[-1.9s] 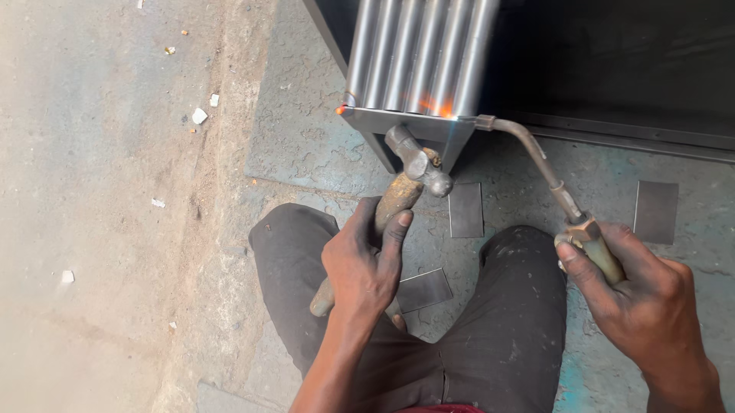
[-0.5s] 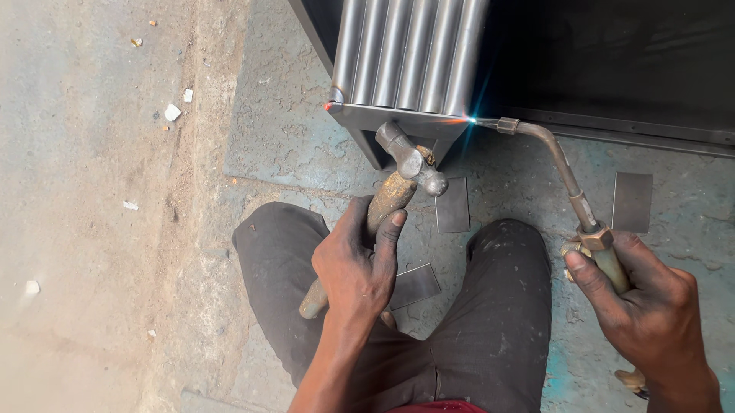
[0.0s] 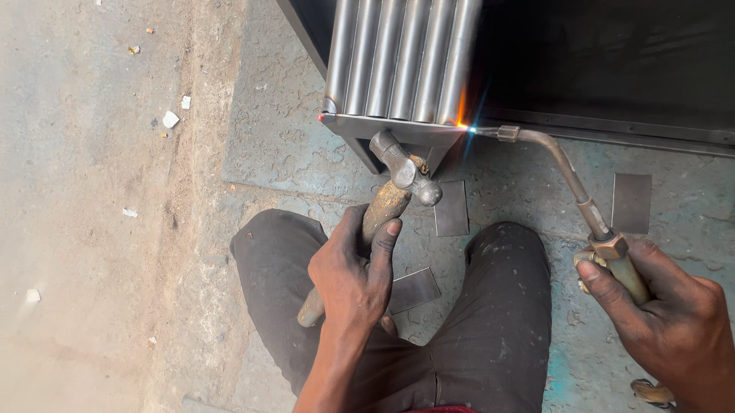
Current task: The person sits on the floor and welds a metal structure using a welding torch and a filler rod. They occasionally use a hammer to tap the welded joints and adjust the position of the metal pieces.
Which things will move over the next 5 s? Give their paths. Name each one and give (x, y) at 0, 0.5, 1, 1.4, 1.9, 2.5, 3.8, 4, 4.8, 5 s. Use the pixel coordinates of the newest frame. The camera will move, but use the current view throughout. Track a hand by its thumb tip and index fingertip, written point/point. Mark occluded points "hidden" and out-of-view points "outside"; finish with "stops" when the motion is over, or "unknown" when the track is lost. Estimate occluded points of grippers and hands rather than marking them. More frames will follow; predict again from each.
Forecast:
gas welding torch with hose: (595, 221) (587, 220) (581, 222) (580, 220) (575, 220) (570, 220) (567, 217) stops
right hand: (585, 275)/(597, 253) (584, 279)/(593, 256) (581, 280)/(593, 258) (579, 275)/(591, 258) (578, 274)/(589, 259) (574, 270)/(585, 254) (572, 268)/(585, 247) (574, 269)/(589, 248) (571, 267)/(583, 248) (569, 267)/(580, 248)

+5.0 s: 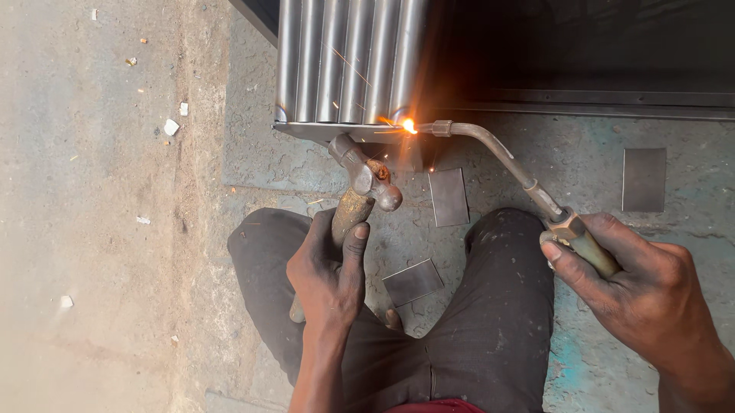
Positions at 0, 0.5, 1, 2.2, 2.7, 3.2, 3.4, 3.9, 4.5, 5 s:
ball-peen hammer with wooden handle: (351, 212) (353, 212) (354, 213) (353, 212) (351, 213) (349, 213) (351, 213) (351, 212) (351, 206) (314, 223)
gas welding torch with hose: (544, 202) (543, 200) (543, 199) (556, 206) (548, 206) (544, 209) (545, 208) (541, 208) (561, 214) outside
left hand: (364, 222)/(346, 212) (366, 223)/(347, 214) (367, 224)/(349, 216) (366, 222)/(347, 211) (365, 223)/(346, 210) (363, 222)/(347, 211) (364, 221)/(346, 209) (363, 222)/(344, 207) (362, 215)/(348, 212) (332, 231)/(309, 222)
right hand: (550, 256)/(563, 234) (551, 256)/(563, 234) (551, 256)/(561, 233) (561, 262)/(572, 241) (556, 260)/(571, 235) (553, 262)/(567, 236) (552, 262)/(567, 235) (551, 263)/(565, 235) (562, 267)/(574, 246) (702, 331)/(695, 332)

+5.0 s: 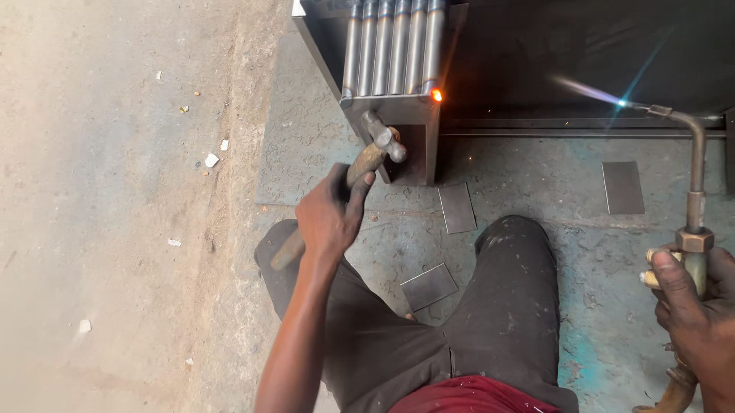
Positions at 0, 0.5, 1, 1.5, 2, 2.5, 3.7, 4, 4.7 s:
ball-peen hammer with wooden handle: (357, 171) (322, 158) (322, 156) (332, 154) stops
gas welding torch with hose: (695, 212) (508, 225) (456, 181) (469, 199) (502, 180) (482, 182) (484, 172) stops
left hand: (373, 174)/(351, 174) (351, 160)/(322, 156) (342, 167)/(325, 152) (347, 164)/(332, 143) (342, 163)/(331, 145) stops
right hand: (659, 254)/(657, 263) (505, 265)/(518, 246) (458, 209)/(471, 195) (462, 229)/(477, 215) (476, 215)/(495, 201) (461, 217)/(480, 214) (463, 209)/(482, 206) stops

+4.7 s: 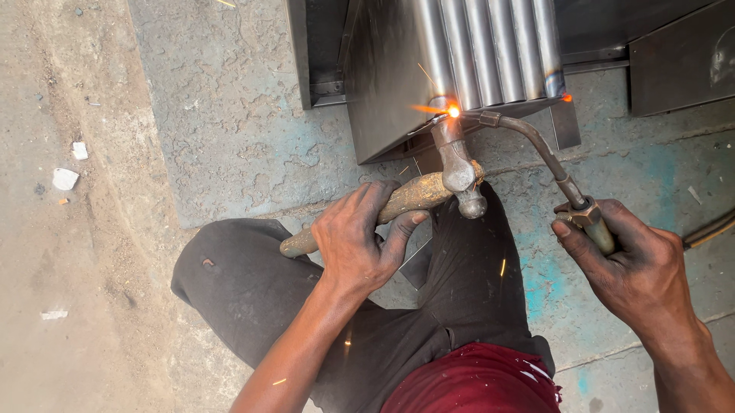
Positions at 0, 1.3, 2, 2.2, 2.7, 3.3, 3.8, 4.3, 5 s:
ball-peen hammer with wooden handle: (401, 201) (397, 205) (459, 180) (435, 159) (473, 172) (416, 171) (458, 178) (483, 164) (481, 162)
gas welding torch with hose: (572, 192) (659, 186) (689, 225) (670, 234) (633, 226) (568, 208) (557, 183) (555, 167) (530, 152)
left hand: (428, 214)/(396, 190) (403, 230)/(393, 183) (484, 201)/(439, 177) (458, 179)/(415, 157) (490, 184)/(473, 151) (441, 184)/(402, 176) (489, 189)/(438, 180) (504, 179)/(470, 158) (500, 170)/(469, 176)
right hand: (560, 235)/(574, 225) (619, 218)/(624, 210) (644, 249)/(633, 243) (634, 254)/(623, 251) (604, 251)/(598, 253) (545, 237)/(558, 238) (539, 214)/(549, 206) (541, 198)/(546, 188) (523, 186)/(526, 177)

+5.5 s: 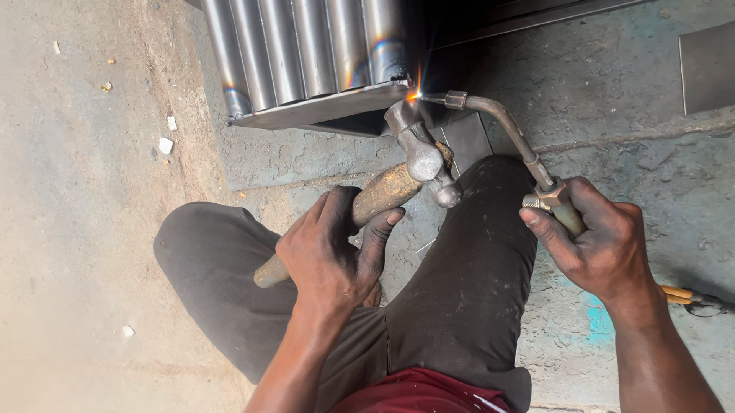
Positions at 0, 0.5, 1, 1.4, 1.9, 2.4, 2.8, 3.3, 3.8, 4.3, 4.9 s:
ball-peen hammer with wooden handle: (374, 200) (372, 206) (370, 207) (372, 204) (372, 204) (372, 204) (372, 205) (371, 202) (364, 202) (295, 207) (195, 222)
gas welding torch with hose: (540, 174) (537, 184) (539, 180) (538, 180) (532, 180) (532, 182) (532, 183) (532, 181) (657, 202) (686, 227) (620, 253)
left hand: (401, 212)/(361, 206) (400, 214)/(359, 218) (398, 215)/(360, 213) (397, 216)/(361, 219) (397, 215)/(363, 213) (395, 216)/(363, 209) (395, 216)/(364, 209) (396, 214)/(360, 212) (388, 226)/(349, 190) (321, 233)/(285, 190) (231, 241)/(209, 213)
right hand: (527, 211)/(552, 211) (519, 219)/(543, 214) (520, 220)/(547, 219) (524, 218)/(547, 219) (521, 218)/(544, 218) (520, 216)/(544, 214) (521, 219)/(544, 220) (521, 219)/(542, 218) (580, 239)/(616, 233) (592, 263)/(627, 267) (556, 293)/(584, 302)

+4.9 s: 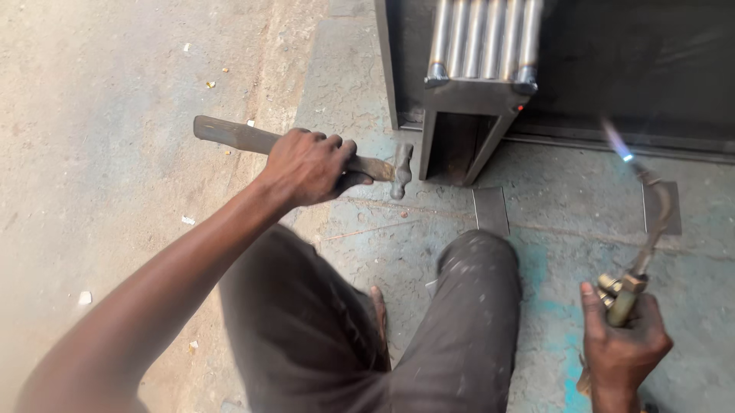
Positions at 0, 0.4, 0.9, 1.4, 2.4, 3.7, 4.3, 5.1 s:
ball-peen hammer with wooden handle: (339, 162) (412, 163) (380, 147) (364, 119) (365, 119) (370, 125) stops
gas welding torch with hose: (642, 259) (603, 235) (650, 283) outside (454, 249) (455, 226) stops
left hand: (373, 180)/(340, 164) (430, 169)/(428, 140) (379, 156)/(379, 138) (362, 129)/(369, 113) (359, 128)/(368, 114) (363, 132)/(369, 124) stops
right hand: (591, 291)/(612, 299) (565, 269)/(585, 274) (588, 302)/(612, 310) (609, 403)/outside (440, 254)/(461, 254) (439, 224)/(457, 221) stops

